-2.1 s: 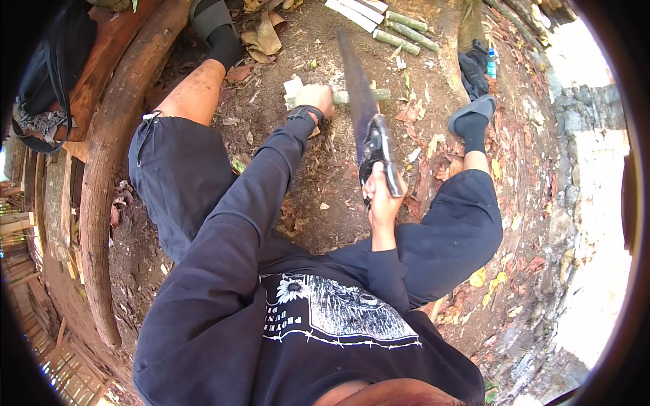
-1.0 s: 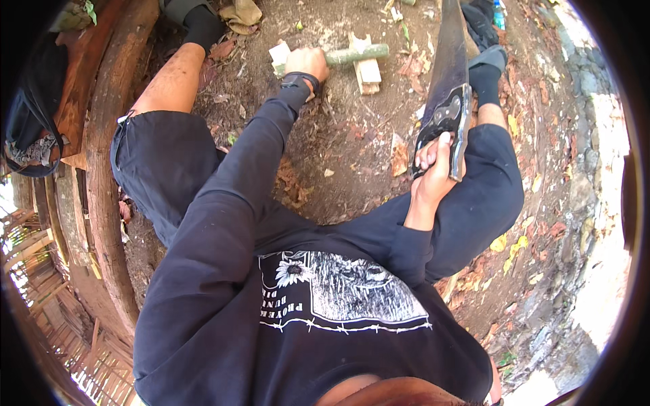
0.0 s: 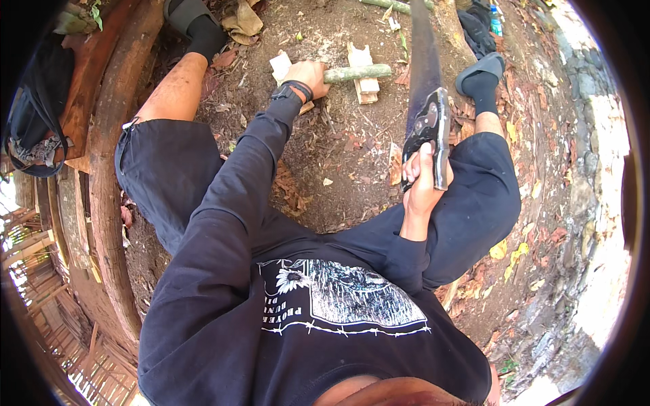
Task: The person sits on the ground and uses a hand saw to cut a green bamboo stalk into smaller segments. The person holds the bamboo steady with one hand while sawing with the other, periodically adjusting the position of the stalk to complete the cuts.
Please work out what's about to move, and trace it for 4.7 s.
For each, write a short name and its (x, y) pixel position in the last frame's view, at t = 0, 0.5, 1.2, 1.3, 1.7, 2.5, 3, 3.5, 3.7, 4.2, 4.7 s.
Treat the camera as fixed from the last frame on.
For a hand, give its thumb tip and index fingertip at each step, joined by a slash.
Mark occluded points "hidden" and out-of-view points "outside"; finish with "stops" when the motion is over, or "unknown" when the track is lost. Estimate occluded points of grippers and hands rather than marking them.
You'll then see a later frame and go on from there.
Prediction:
hand saw with black handle: (426, 86) (358, 96) (360, 101) (355, 81) (363, 111) (361, 108) (360, 104) (356, 93) (362, 114) (366, 108) (361, 107)
right hand: (427, 146)/(421, 152) (371, 158)/(369, 163) (375, 162)/(375, 170) (369, 139)/(369, 148) (377, 171)/(377, 176) (379, 168)/(382, 179) (376, 169)/(378, 177) (373, 151)/(378, 163) (379, 179)/(383, 192) (381, 174)/(381, 183) (378, 170)/(378, 180)

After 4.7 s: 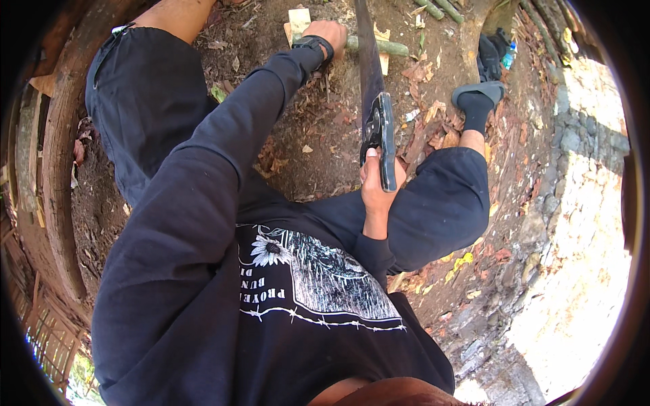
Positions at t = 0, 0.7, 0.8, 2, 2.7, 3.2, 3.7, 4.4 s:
hand saw with black handle: (373, 86) (375, 85) (374, 94) (370, 78) (370, 90) (372, 115) (375, 130) (372, 89)
right hand: (371, 151)/(368, 161) (371, 149)/(370, 158) (371, 157)/(373, 170) (362, 140)/(362, 150) (363, 156)/(362, 162) (365, 183)/(363, 192) (367, 193)/(365, 195) (364, 158)/(363, 165)

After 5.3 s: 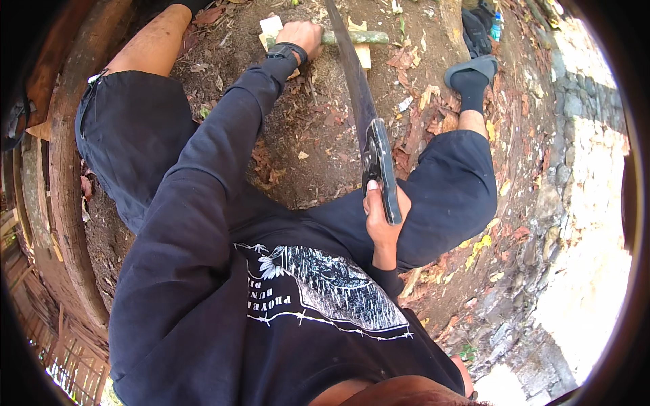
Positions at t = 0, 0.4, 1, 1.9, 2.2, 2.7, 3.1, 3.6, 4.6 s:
hand saw with black handle: (364, 107) (357, 78) (357, 95) (351, 80) (350, 64) (354, 63) (352, 75) (351, 65) (351, 58)
right hand: (366, 177)/(366, 182) (360, 145)/(358, 155) (361, 168)/(362, 174) (354, 149)/(353, 153) (353, 130)/(352, 136) (354, 127)/(354, 137) (356, 144)/(358, 157) (352, 131)/(352, 142) (352, 125)/(352, 130)

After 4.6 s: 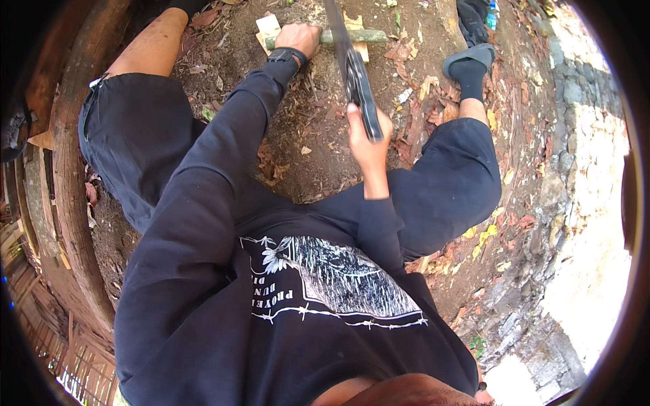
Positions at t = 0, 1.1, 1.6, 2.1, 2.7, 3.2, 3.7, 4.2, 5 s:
hand saw with black handle: (346, 52) (359, 115) (344, 63) (348, 64) (352, 77) (369, 91) (369, 79) (356, 85) (357, 91)
left hand: (316, 40)/(313, 34) (310, 36)/(306, 30) (316, 44)/(308, 34) (313, 47)/(302, 39) (311, 41)/(301, 36) (315, 46)/(303, 39) (318, 47)/(312, 30) (319, 49)/(301, 40) (318, 47)/(304, 43)
right hand: (351, 117)/(352, 123) (363, 179)/(362, 172) (347, 125)/(348, 126) (361, 129)/(357, 138) (363, 146)/(365, 156) (397, 160)/(390, 176) (384, 150)/(382, 154) (366, 155)/(365, 159) (365, 160)/(366, 166)

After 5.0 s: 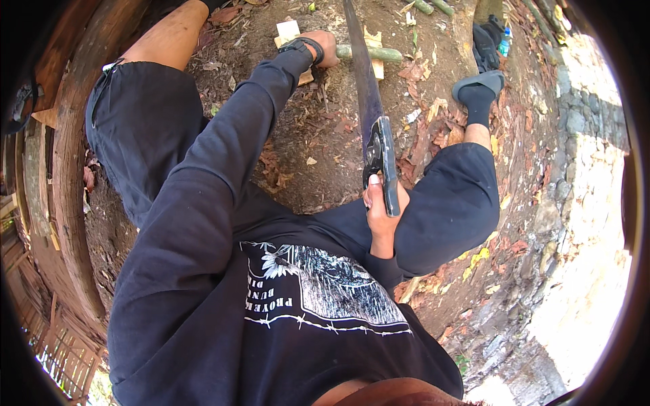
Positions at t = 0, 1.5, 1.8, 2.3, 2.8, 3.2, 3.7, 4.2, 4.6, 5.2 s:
hand saw with black handle: (370, 108) (368, 74) (372, 136) (369, 126) (364, 109) (364, 66) (367, 67) (362, 76) stops
right hand: (371, 177)/(371, 183) (367, 137)/(367, 147) (370, 203)/(369, 199) (367, 198)/(367, 197) (363, 181)/(364, 180) (360, 129)/(360, 140) (363, 131)/(363, 142) (362, 137)/(364, 149) (359, 140)/(360, 153) (353, 139)/(354, 146)

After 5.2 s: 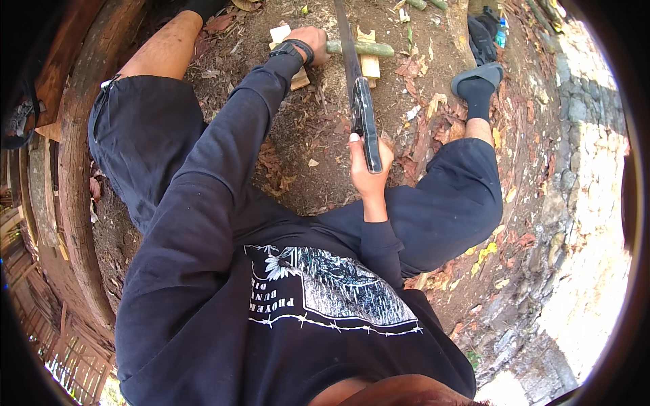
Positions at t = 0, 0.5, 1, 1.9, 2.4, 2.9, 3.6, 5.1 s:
hand saw with black handle: (354, 75) (353, 58) (352, 67) (354, 82) (353, 69) (356, 58) (354, 78) (386, 66)
green bamboo stalk: (334, 47) (332, 44) (333, 47) (333, 47) (335, 47) (336, 41) (339, 60) (339, 49)
right hand: (352, 139)/(353, 146) (355, 116)/(354, 128) (354, 131)/(355, 141) (355, 142)/(357, 151) (351, 132)/(352, 138) (354, 122)/(355, 133) (348, 136)/(351, 149) (383, 138)/(383, 142)

